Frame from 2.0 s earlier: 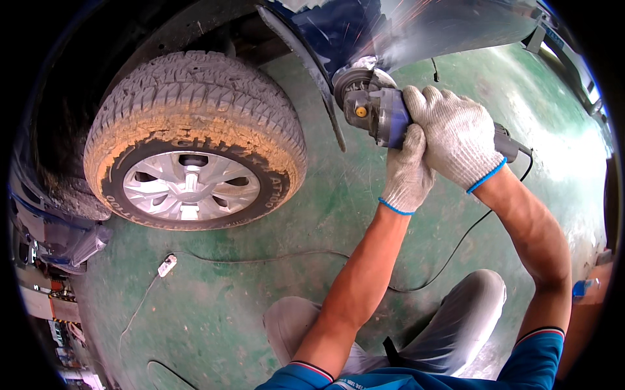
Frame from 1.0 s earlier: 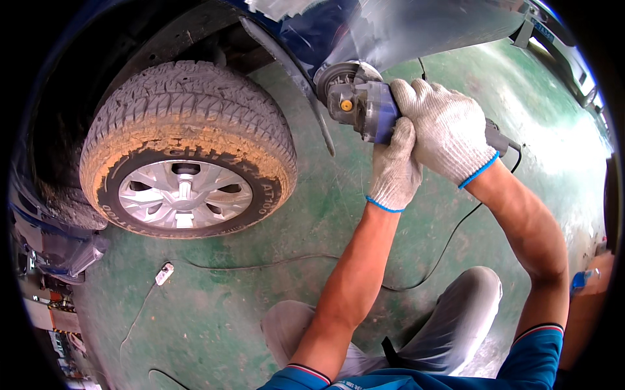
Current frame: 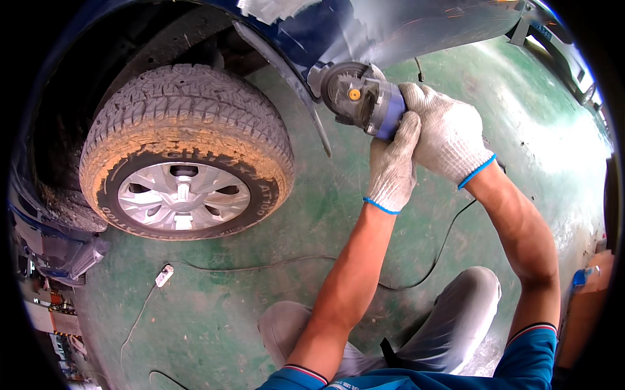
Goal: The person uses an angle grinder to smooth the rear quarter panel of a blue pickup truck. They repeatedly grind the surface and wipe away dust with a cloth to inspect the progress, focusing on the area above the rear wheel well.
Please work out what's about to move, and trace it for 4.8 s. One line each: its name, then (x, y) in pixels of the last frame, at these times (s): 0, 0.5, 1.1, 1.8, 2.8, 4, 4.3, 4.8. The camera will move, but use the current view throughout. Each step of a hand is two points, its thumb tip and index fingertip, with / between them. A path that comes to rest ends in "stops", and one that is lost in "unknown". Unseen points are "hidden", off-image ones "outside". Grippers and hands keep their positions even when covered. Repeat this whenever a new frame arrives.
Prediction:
blue and gray corded angle grinder: (395, 115) (394, 125) (384, 131) (386, 131) (388, 134) (377, 143) (379, 147) (371, 130)
left hand: (410, 115)/(403, 98) (412, 124)/(407, 113) (403, 126)/(398, 115) (394, 136)/(393, 117) (406, 137)/(398, 121) (389, 141)/(376, 146) (392, 142)/(380, 137) (383, 135)/(371, 133)
right hand: (408, 127)/(405, 98) (407, 140)/(406, 112) (397, 141)/(400, 117) (400, 142)/(399, 116) (398, 146)/(402, 120) (371, 158)/(374, 132) (369, 160)/(382, 141) (363, 149)/(371, 130)

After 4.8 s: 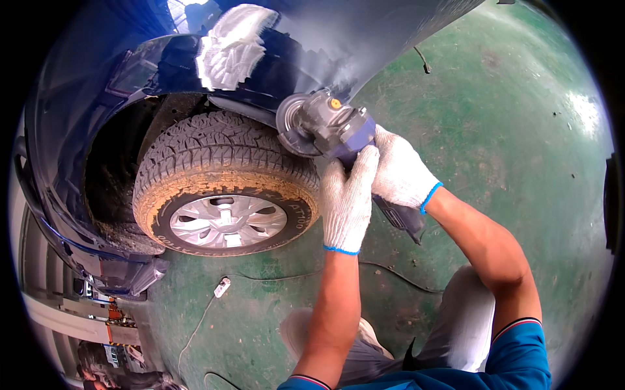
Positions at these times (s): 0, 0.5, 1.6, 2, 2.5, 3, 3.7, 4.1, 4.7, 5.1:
blue and gray corded angle grinder: (360, 147) (363, 149) (377, 143) (379, 140) (393, 142) (387, 148) (399, 138) (420, 115) (401, 152) (402, 144)
left hand: (367, 152)/(364, 148) (369, 150)/(366, 149) (386, 145)/(384, 135) (389, 143)/(387, 135) (400, 144)/(400, 139) (391, 144)/(389, 149) (406, 134)/(396, 143) (428, 123)/(404, 133) (408, 149)/(402, 160) (407, 145)/(406, 146)
right hand: (353, 167)/(364, 145) (354, 166)/(363, 140) (376, 151)/(392, 138) (378, 152)/(394, 140) (389, 159)/(405, 144) (377, 161)/(381, 146) (390, 143)/(381, 134) (430, 113)/(413, 123) (399, 155)/(392, 150) (393, 154)/(405, 136)

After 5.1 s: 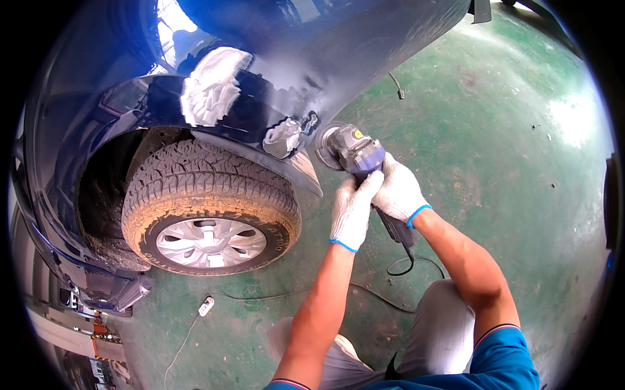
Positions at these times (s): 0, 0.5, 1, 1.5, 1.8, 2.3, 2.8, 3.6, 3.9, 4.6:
blue and gray corded angle grinder: (372, 171) (369, 162) (362, 175) (359, 175) (357, 180) (364, 158) (365, 149) (358, 147) (358, 149) (412, 194)
left hand: (375, 172)/(377, 172) (373, 164)/(370, 169) (366, 173)/(362, 176) (361, 175)/(359, 178) (363, 178)/(356, 184) (367, 165)/(369, 162) (369, 154)/(373, 146) (360, 157)/(362, 145) (358, 158)/(363, 145) (426, 220)/(400, 199)
right hand: (363, 180)/(375, 162) (362, 173)/(375, 159) (355, 187)/(358, 172) (350, 187)/(353, 175) (350, 190)/(345, 180) (357, 170)/(372, 155) (366, 165)/(381, 147) (358, 161)/(374, 147) (358, 161)/(376, 148) (401, 202)/(404, 191)

